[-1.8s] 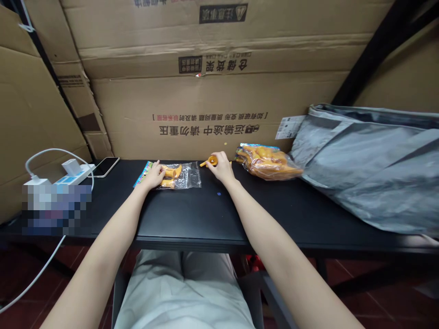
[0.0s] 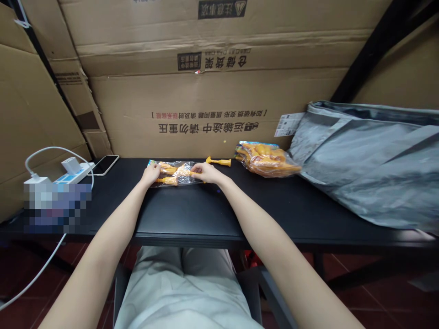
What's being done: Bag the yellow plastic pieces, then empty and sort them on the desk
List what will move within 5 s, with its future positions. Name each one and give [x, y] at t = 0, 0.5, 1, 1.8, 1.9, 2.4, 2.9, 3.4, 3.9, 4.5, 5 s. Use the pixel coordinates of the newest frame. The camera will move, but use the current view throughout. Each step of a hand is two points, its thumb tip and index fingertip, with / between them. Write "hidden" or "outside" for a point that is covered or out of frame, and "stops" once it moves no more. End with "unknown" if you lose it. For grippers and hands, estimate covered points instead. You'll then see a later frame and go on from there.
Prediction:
yellow plastic toy leg: [219, 162] [219, 162] [219, 162] [216, 160] [217, 161] [215, 161] [209, 170] [208, 171] [208, 167] [195, 172] hidden
right hand: [192, 176]/[191, 174] [187, 180]/[192, 180] [194, 179]/[192, 181] [219, 165]/[216, 158] [222, 167]/[221, 156] [222, 163]/[228, 154] [214, 166]/[208, 166] [214, 173]/[206, 170] [214, 171]/[212, 170] [195, 175]/[193, 172] [192, 177]/[190, 174]

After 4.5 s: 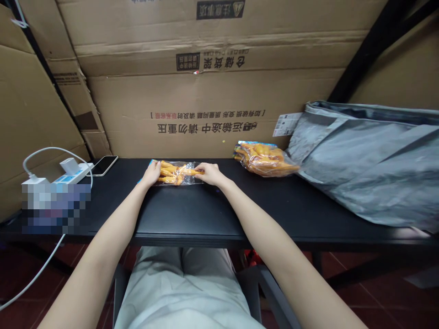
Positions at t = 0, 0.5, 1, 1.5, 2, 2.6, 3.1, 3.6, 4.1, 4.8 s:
clear plastic bag with blue header: [175, 173] [178, 173] [178, 174] [180, 174] [180, 175] [178, 174] [177, 180] [178, 186] [176, 187] [180, 189]
left hand: [159, 162]/[162, 165] [167, 161]/[169, 165] [174, 169]/[169, 164] [171, 164]/[170, 164] [171, 160]/[173, 162] [167, 168]/[170, 163] [170, 171]/[169, 166] [171, 173]/[169, 169] [171, 171]/[169, 168] [169, 172]/[165, 171]
right hand: [195, 175]/[193, 173] [191, 177]/[189, 174] [196, 175]/[190, 169] [193, 173]/[195, 170] [192, 175]/[194, 174] [197, 160]/[195, 171] [205, 166]/[204, 167] [200, 171]/[202, 176] [197, 172]/[197, 174] [197, 174]/[198, 174]

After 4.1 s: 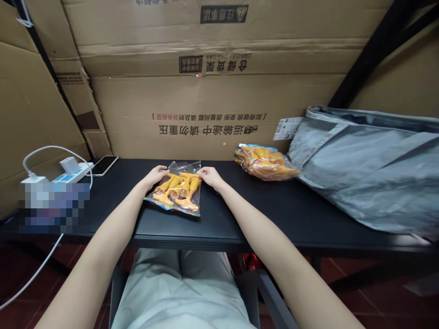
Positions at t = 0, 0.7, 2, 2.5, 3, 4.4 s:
clear plastic bag with blue header: [176, 188] [180, 190] [182, 194] [177, 193] [178, 194] [188, 195]
left hand: [171, 172]/[169, 169] [169, 173]/[165, 172] [159, 177]/[164, 178] [157, 177]/[160, 181] [163, 174]/[164, 179] [158, 173]/[163, 176]
right hand: [198, 173]/[198, 176] [197, 175]/[198, 175] [205, 179]/[202, 180] [199, 175]/[201, 181] [193, 179]/[196, 176] [196, 181]/[193, 178]

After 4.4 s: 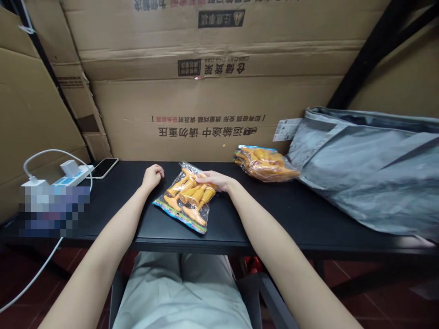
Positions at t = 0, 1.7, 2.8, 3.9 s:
clear plastic bag with blue header: [187, 197] [262, 152] [263, 157] [263, 157]
left hand: [158, 176]/[163, 178] [159, 175]/[166, 178] [120, 165]/[93, 151] [130, 157]/[123, 144]
right hand: [195, 183]/[193, 180] [268, 148]/[269, 145] [210, 178]/[205, 176] [211, 178]/[207, 176]

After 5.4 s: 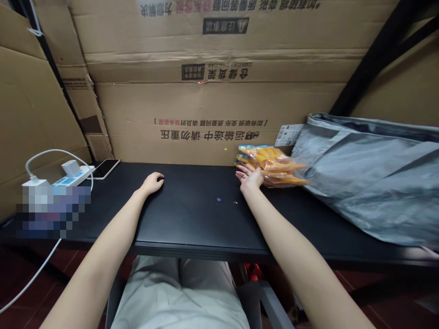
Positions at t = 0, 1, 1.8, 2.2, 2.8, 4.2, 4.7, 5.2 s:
clear plastic bag with colorful header: [269, 169] [271, 168] [216, 171] [193, 173] [197, 172] [195, 172] stops
bunch of yellow plastic pieces: hidden hidden [216, 173] [190, 175] [196, 172] [194, 172] stops
left hand: [162, 180]/[164, 178] [163, 180]/[165, 178] [163, 181]/[165, 178] [163, 181]/[166, 171] [178, 188]/[183, 189] [174, 176]/[175, 177] [176, 170]/[176, 172] [177, 179]/[177, 174]
right hand: [258, 168]/[246, 163] [271, 157]/[253, 156] [203, 169]/[203, 180] [195, 174]/[192, 186] [198, 182]/[200, 167] [199, 177]/[195, 176] [201, 181]/[198, 180] [205, 175]/[205, 178]

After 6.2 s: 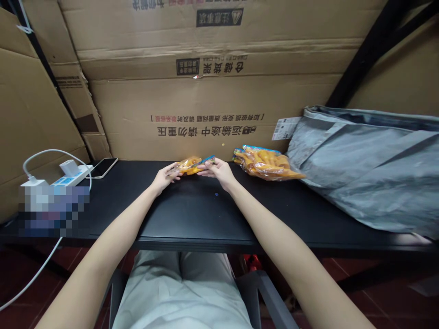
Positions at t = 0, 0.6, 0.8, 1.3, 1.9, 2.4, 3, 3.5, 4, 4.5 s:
clear plastic bag with colorful header: [192, 165] [196, 162] [194, 163] [198, 158] [203, 144] [195, 137] [185, 162] [189, 168] [190, 170] [187, 168]
left hand: [181, 170]/[178, 163] [183, 167]/[185, 169] [185, 169]/[183, 159] [187, 163]/[187, 161] [191, 149]/[194, 148] [166, 135]/[174, 132] [177, 159]/[171, 163] [179, 163]/[170, 168] [174, 155]/[170, 164] [171, 156]/[167, 164]
right hand: [203, 161]/[204, 163] [202, 162]/[200, 164] [205, 161]/[200, 164] [207, 148]/[205, 154] [217, 127]/[212, 134] [220, 131]/[205, 137] [199, 157]/[199, 155] [207, 154]/[205, 158] [211, 153]/[206, 158] [204, 156]/[206, 165]

